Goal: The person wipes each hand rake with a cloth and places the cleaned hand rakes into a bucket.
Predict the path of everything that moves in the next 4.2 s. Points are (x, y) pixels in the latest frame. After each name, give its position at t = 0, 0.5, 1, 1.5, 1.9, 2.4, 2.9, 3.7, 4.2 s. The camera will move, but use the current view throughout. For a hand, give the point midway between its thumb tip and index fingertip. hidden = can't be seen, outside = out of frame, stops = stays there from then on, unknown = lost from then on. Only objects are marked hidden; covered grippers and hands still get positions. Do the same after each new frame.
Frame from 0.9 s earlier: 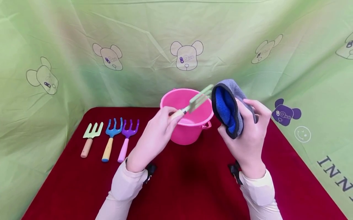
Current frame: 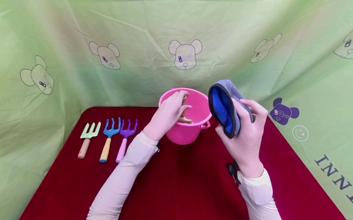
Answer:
gray and blue cloth: (226, 107) (224, 107) (223, 108) (222, 108) (221, 108) (221, 109) (217, 109) (211, 111) (208, 112)
left hand: (193, 102) (198, 113) (197, 121) (196, 121) (196, 122) (193, 116) (160, 120) (125, 147) (124, 142)
right hand: (231, 112) (229, 113) (227, 113) (226, 113) (226, 113) (225, 113) (223, 114) (216, 117) (215, 117)

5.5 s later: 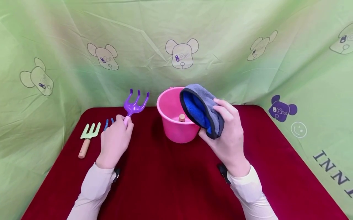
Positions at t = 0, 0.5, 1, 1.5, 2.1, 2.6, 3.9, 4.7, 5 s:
gray and blue cloth: (201, 109) (194, 111) (187, 115) (187, 113) (186, 112) (186, 113) (198, 109) (204, 106) (204, 106)
purple hand rake with pink handle: (129, 116) (149, 113) (179, 112) (187, 115) (186, 117) (186, 118) (185, 122) stops
left hand: (128, 124) (147, 122) (171, 127) (180, 130) (181, 127) (181, 127) (184, 130) stops
right hand: (214, 116) (208, 118) (203, 122) (199, 120) (198, 119) (197, 120) (209, 114) (214, 111) (214, 111)

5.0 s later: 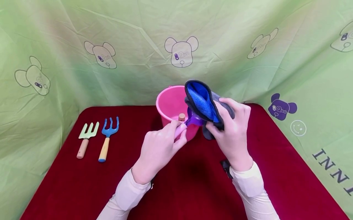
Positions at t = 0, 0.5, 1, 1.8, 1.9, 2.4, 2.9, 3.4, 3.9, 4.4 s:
gray and blue cloth: (204, 106) (207, 102) (210, 101) (189, 114) (187, 114) (189, 115) (189, 116) (189, 116) (191, 115) (193, 114)
right hand: (215, 110) (216, 110) (217, 109) (205, 121) (203, 121) (201, 122) (201, 122) (200, 122) (200, 122) (202, 120)

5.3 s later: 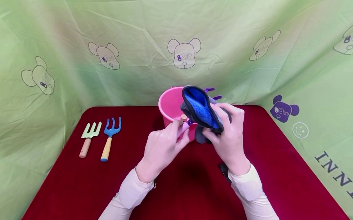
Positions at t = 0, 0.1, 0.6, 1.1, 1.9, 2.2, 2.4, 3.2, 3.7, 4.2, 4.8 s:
gray and blue cloth: (202, 111) (204, 110) (207, 108) (208, 108) (207, 109) (208, 108) (208, 108) (210, 104) (215, 102) stops
purple hand rake with pink handle: (189, 123) (189, 124) (190, 124) (190, 124) (190, 124) (190, 125) (192, 125) (192, 125) (190, 123) (183, 110) (173, 104)
left hand: (187, 129) (187, 130) (187, 131) (187, 131) (189, 131) (189, 131) (190, 131) (190, 129) (187, 126) (178, 118) (178, 94)
right hand: (211, 115) (213, 114) (216, 113) (218, 113) (218, 112) (219, 111) (219, 111) (220, 110) (223, 109) stops

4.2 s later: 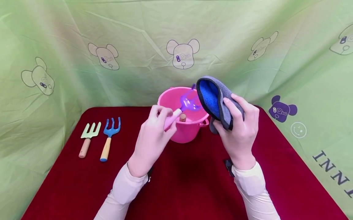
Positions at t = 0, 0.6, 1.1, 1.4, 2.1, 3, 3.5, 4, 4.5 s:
gray and blue cloth: (215, 101) (215, 102) (212, 102) (211, 102) (210, 103) stops
purple hand rake with pink handle: (181, 110) (172, 104) (172, 112) (171, 115) (170, 111) (169, 109) (168, 110) (167, 109) (165, 108)
left hand: (177, 118) (176, 94) (181, 96) (183, 102) (178, 107) (176, 105) (174, 105) (173, 104) (148, 114)
right hand: (224, 108) (223, 108) (221, 109) (220, 109) (218, 109) stops

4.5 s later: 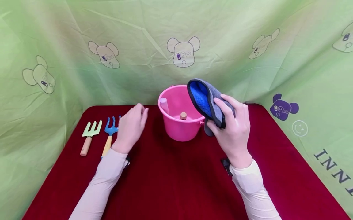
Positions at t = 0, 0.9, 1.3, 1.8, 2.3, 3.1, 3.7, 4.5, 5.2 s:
gray and blue cloth: (207, 102) (201, 105) (200, 106) (199, 106) (199, 106) (197, 108) (187, 115) (186, 110) (188, 111)
blue hand rake with yellow wooden handle: (110, 136) (110, 137) (109, 137) (111, 137) (112, 128) (136, 115) (177, 118) (185, 118) (186, 121)
left hand: (148, 112) (110, 142) (110, 143) (111, 142) (111, 131) (137, 119) (173, 126) (185, 125) (187, 125)
right hand: (215, 109) (211, 111) (210, 112) (209, 112) (209, 112) (208, 113) (201, 120) (199, 113) (202, 113)

